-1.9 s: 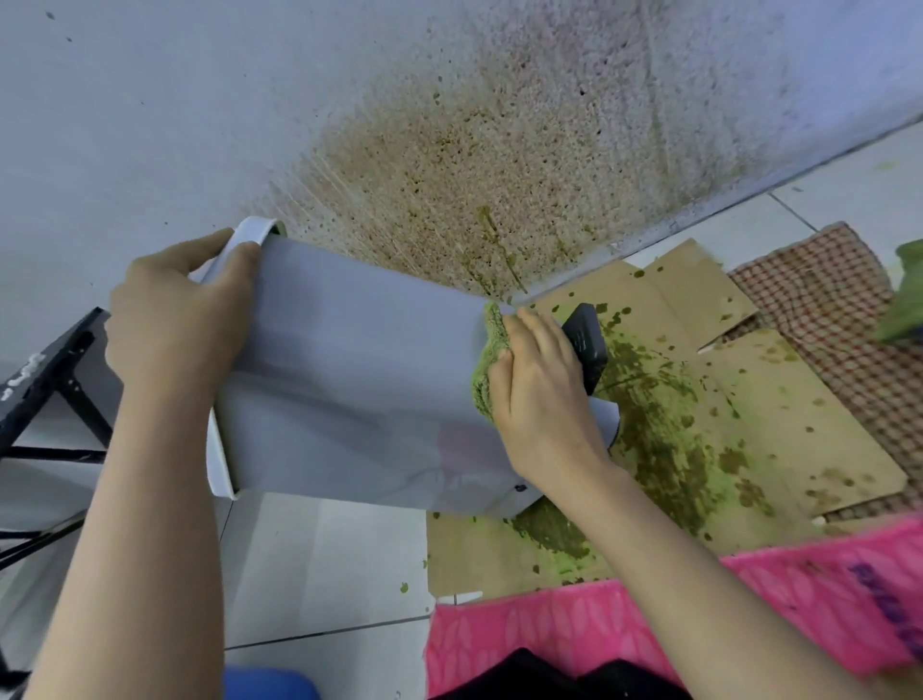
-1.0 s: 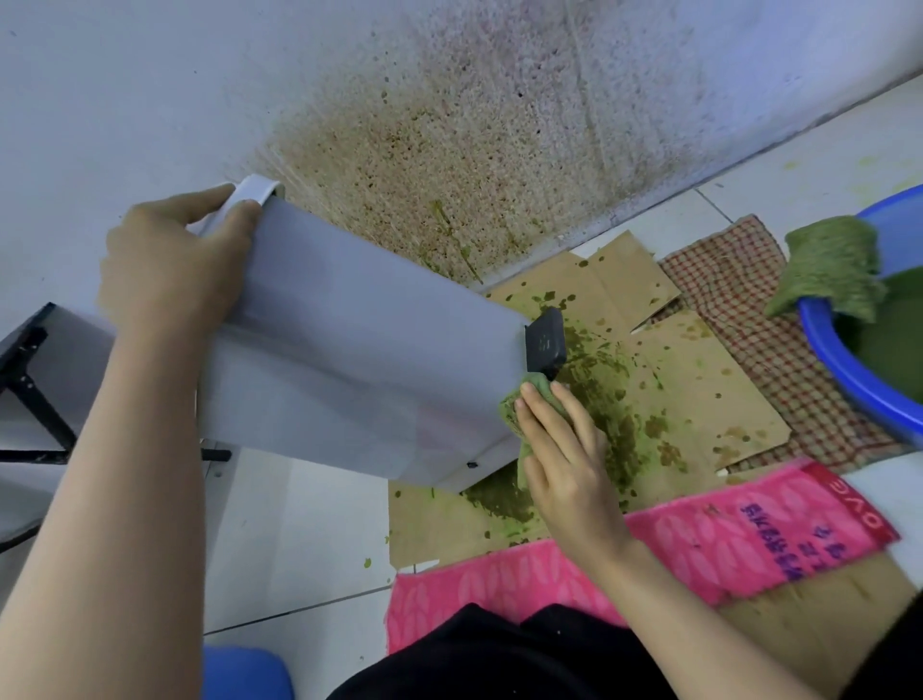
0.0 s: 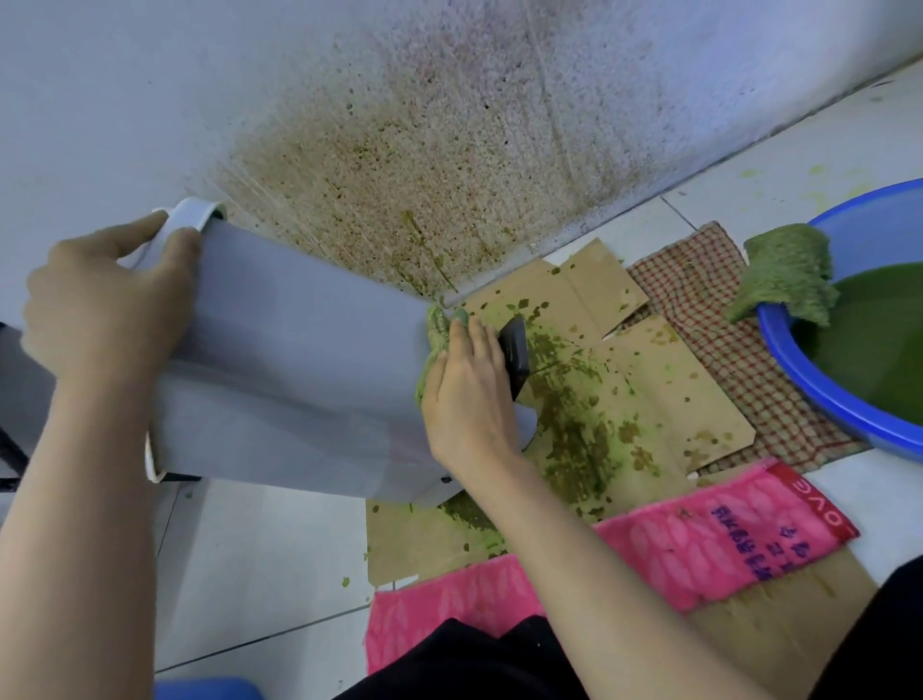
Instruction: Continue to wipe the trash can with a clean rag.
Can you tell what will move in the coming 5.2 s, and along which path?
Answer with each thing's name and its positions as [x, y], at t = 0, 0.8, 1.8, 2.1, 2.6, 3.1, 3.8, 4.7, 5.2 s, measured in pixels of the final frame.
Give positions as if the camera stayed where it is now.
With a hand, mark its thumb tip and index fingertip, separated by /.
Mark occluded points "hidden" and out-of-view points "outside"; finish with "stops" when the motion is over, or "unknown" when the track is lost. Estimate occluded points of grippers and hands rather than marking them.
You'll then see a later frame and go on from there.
gray pedal trash can with white lid: [310, 368] [311, 367] [390, 376] [399, 406] [410, 408] [402, 387] [417, 368] [421, 378] [423, 378]
green rag: [436, 339] [438, 322] [494, 335] [596, 307] [383, 256] [473, 191] [532, 305] [441, 202] [431, 207]
left hand: [176, 209]/[149, 184] [185, 225]/[159, 199] [367, 211]/[363, 207] [489, 235]/[494, 213] [272, 310]/[228, 314] [285, 339]/[222, 409] [286, 253]/[297, 256] [314, 251]/[310, 235] [319, 248]/[311, 228]
right hand: [445, 351]/[462, 313] [452, 331]/[467, 297] [519, 304]/[500, 297] [614, 261]/[586, 259] [378, 216]/[382, 233] [397, 171]/[433, 187] [478, 258]/[477, 264] [428, 164]/[419, 146] [409, 165]/[408, 157]

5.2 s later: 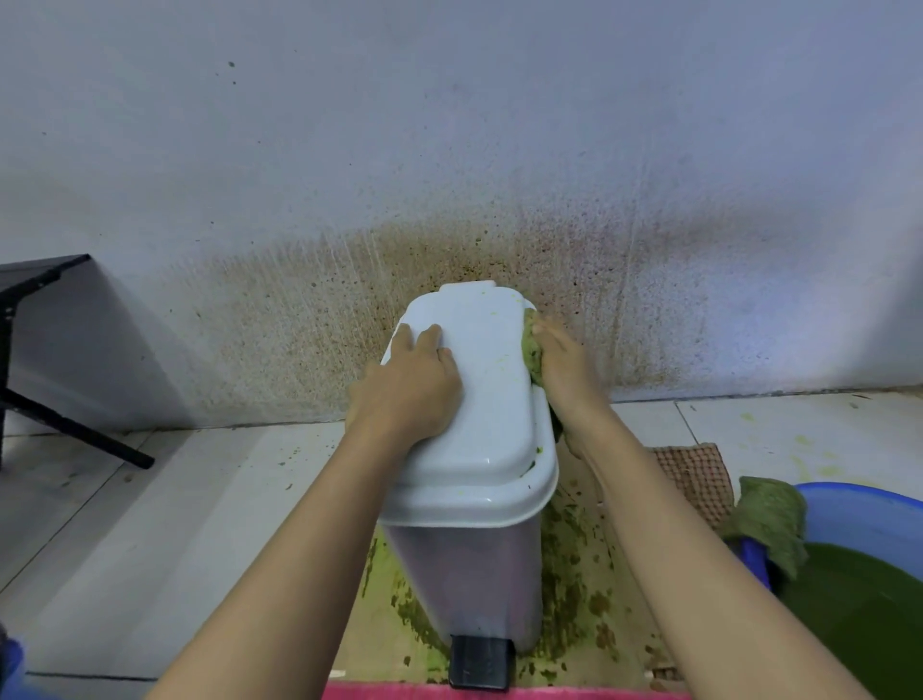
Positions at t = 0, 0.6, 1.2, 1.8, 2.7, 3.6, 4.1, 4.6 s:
gray pedal trash can with white lid: [469, 483] [471, 481] [465, 479] [429, 473] [386, 462] [408, 466] stops
green rag: [532, 354] [536, 374] [536, 432] [373, 465] [385, 341] [388, 359] [479, 433] [496, 515]
left hand: [440, 347]/[431, 324] [444, 347]/[436, 326] [454, 347]/[440, 329] [390, 343]/[359, 318] [358, 356]/[340, 324] [378, 369]/[357, 329] [358, 371]/[356, 340] [375, 370]/[354, 336]
right hand: [534, 322]/[529, 311] [536, 337]/[530, 314] [547, 405]/[540, 368] [370, 475]/[385, 416] [402, 322]/[405, 307] [394, 353]/[405, 331] [484, 415]/[492, 409] [506, 504]/[514, 483]

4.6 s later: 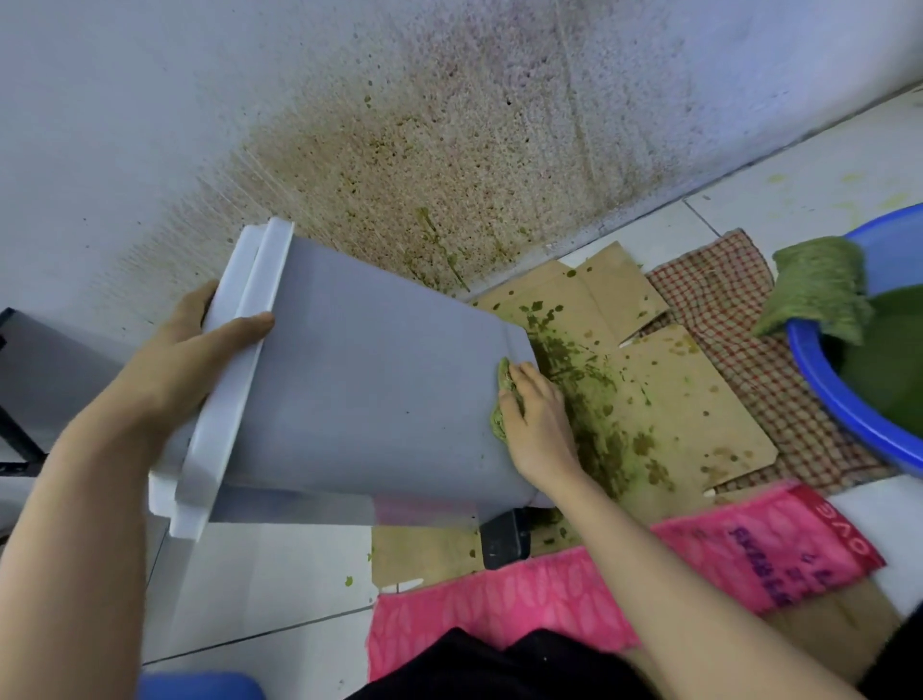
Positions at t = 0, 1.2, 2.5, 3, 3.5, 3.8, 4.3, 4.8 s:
gray pedal trash can with white lid: [368, 390] [363, 387] [376, 387] [368, 395] [398, 374] [439, 380] [434, 385] [431, 363]
green rag: [502, 401] [486, 402] [480, 416] [393, 297] [517, 424] [592, 392] [374, 318] [394, 189]
left hand: [270, 308]/[245, 279] [258, 320]/[251, 290] [270, 302]/[270, 279] [262, 279]/[246, 252] [355, 231]/[310, 196] [464, 210]/[398, 176] [327, 237]/[340, 234] [345, 231]/[320, 216]
right hand: [507, 388]/[513, 362] [485, 378]/[479, 352] [468, 431]/[464, 404] [389, 270]/[387, 247] [515, 388]/[509, 371] [615, 326]/[570, 341] [292, 285]/[291, 294] [361, 156]/[353, 148]

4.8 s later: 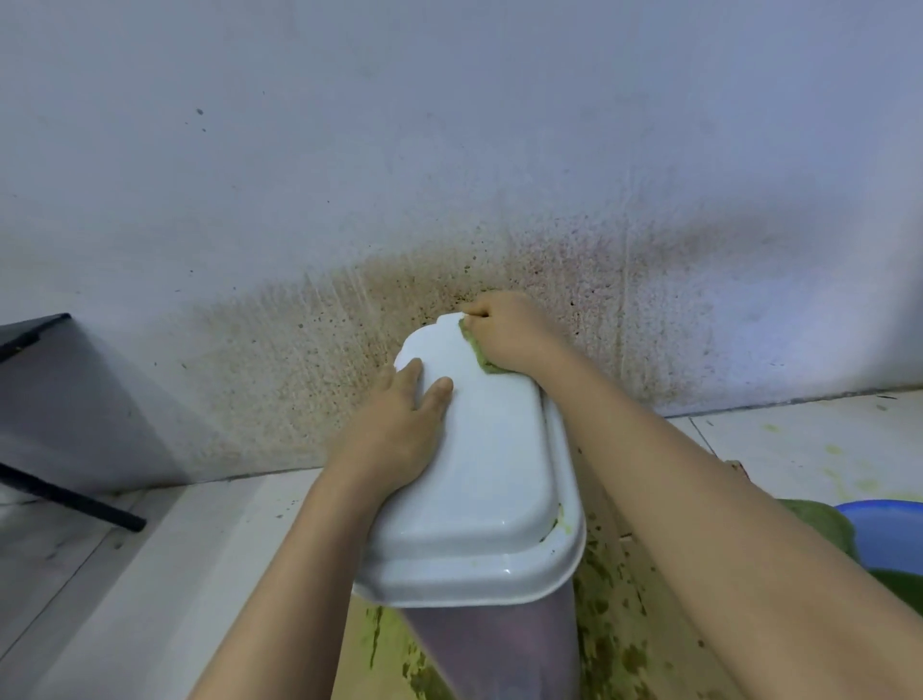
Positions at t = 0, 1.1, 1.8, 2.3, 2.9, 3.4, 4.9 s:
gray pedal trash can with white lid: [476, 512] [484, 518] [483, 488] [484, 485] [486, 498] [480, 505] [483, 541]
green rag: [480, 348] [561, 422] [562, 392] [573, 408] [569, 400] [573, 415] [583, 431]
left hand: [446, 377]/[420, 352] [441, 369]/[412, 350] [448, 370]/[421, 348] [448, 369]/[419, 350] [448, 367]/[419, 354] [455, 387]/[438, 354] [450, 382]/[435, 357]
right hand: [467, 318]/[458, 307] [547, 384]/[557, 365] [529, 331]/[518, 324] [554, 359]/[530, 344] [551, 345]/[531, 340] [552, 362]/[541, 342] [552, 367]/[538, 370]

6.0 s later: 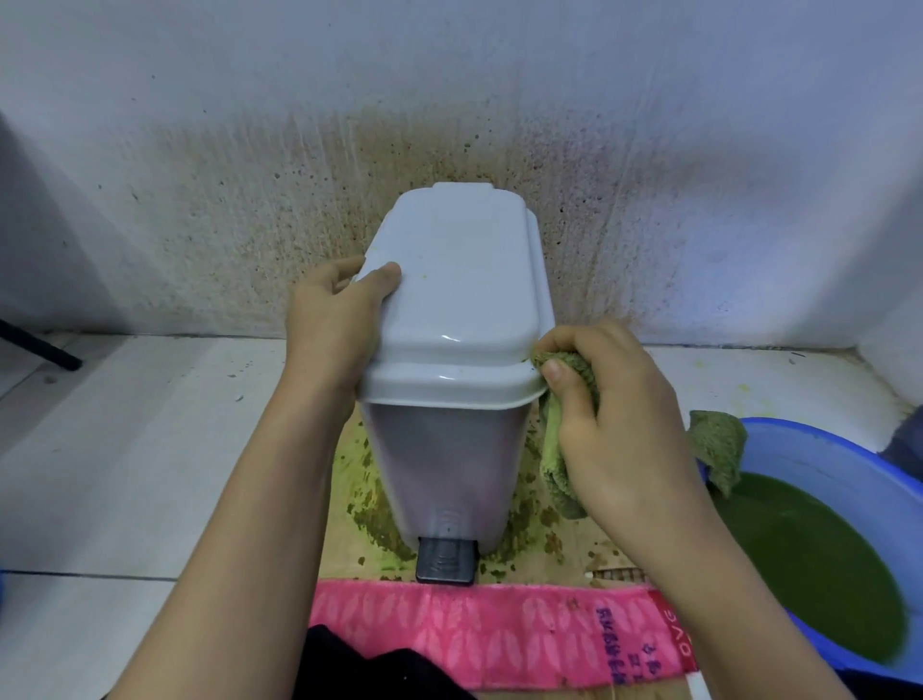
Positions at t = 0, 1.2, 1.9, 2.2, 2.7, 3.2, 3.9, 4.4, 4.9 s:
gray pedal trash can with white lid: [451, 368] [434, 383] [420, 379] [420, 379] [426, 382] [407, 385] [447, 386] [443, 368] [442, 373]
green rag: [562, 426] [593, 438] [373, 408] [335, 474] [360, 400] [298, 462] [468, 270] [441, 175] [373, 215]
left hand: [397, 266]/[375, 261] [365, 282]/[384, 291] [249, 344]/[316, 338] [360, 438]/[388, 417] [362, 406]/[358, 366] [211, 362]/[332, 342] [490, 300]/[495, 261] [442, 180]/[437, 173] [363, 223]/[389, 252]
right hand: [548, 360]/[525, 353] [525, 409]/[489, 373] [354, 427]/[318, 402] [370, 454]/[355, 401] [467, 353]/[468, 304] [319, 455]/[327, 401] [521, 237]/[516, 237] [524, 268]/[532, 242] [524, 267]/[534, 243]

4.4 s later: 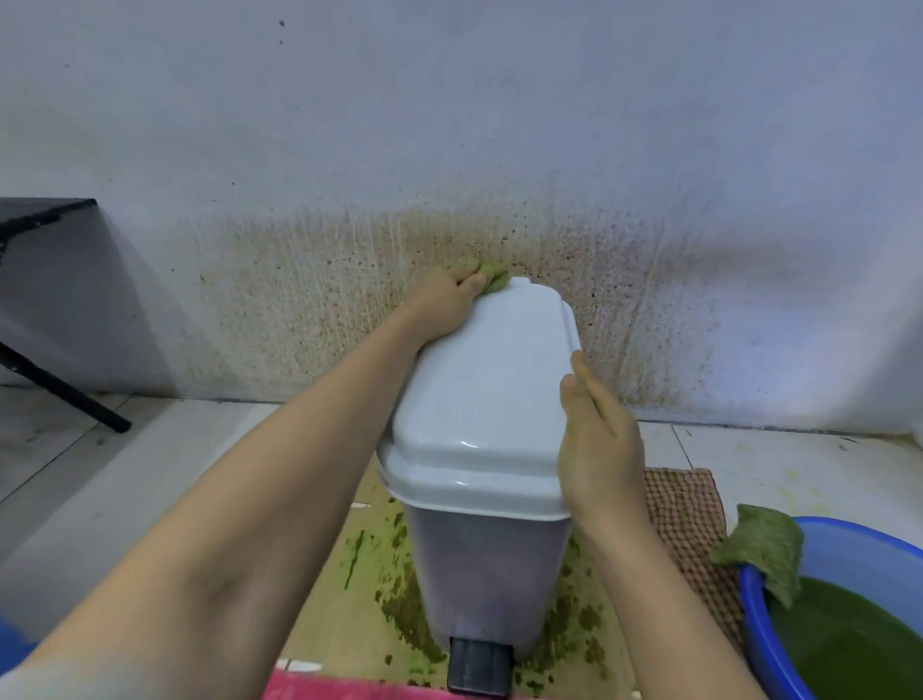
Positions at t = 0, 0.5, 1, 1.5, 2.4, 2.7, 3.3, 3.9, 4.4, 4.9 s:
gray pedal trash can with white lid: [487, 469] [486, 473] [489, 467] [474, 463] [480, 468] [476, 456] [477, 464] [482, 451] [485, 447] [481, 437]
green rag: [483, 274] [426, 321] [420, 366] [417, 330] [412, 487] [487, 498] [443, 599] [468, 633] [431, 652] [484, 666]
left hand: [486, 280]/[479, 270] [416, 328]/[438, 354] [420, 365]/[424, 342] [404, 352]/[412, 336] [397, 524]/[430, 503] [468, 519]/[502, 510] [454, 637]/[454, 593] [465, 654]/[462, 627] [426, 643]/[420, 626] [500, 675]/[498, 646]
right hand: [569, 375]/[574, 346] [569, 374]/[576, 348] [567, 374]/[571, 351] [547, 377]/[550, 360] [535, 407]/[542, 364] [534, 405]/[538, 361] [586, 524]/[591, 473] [507, 607]/[539, 563] [511, 611]/[542, 562] [517, 618]/[538, 569]

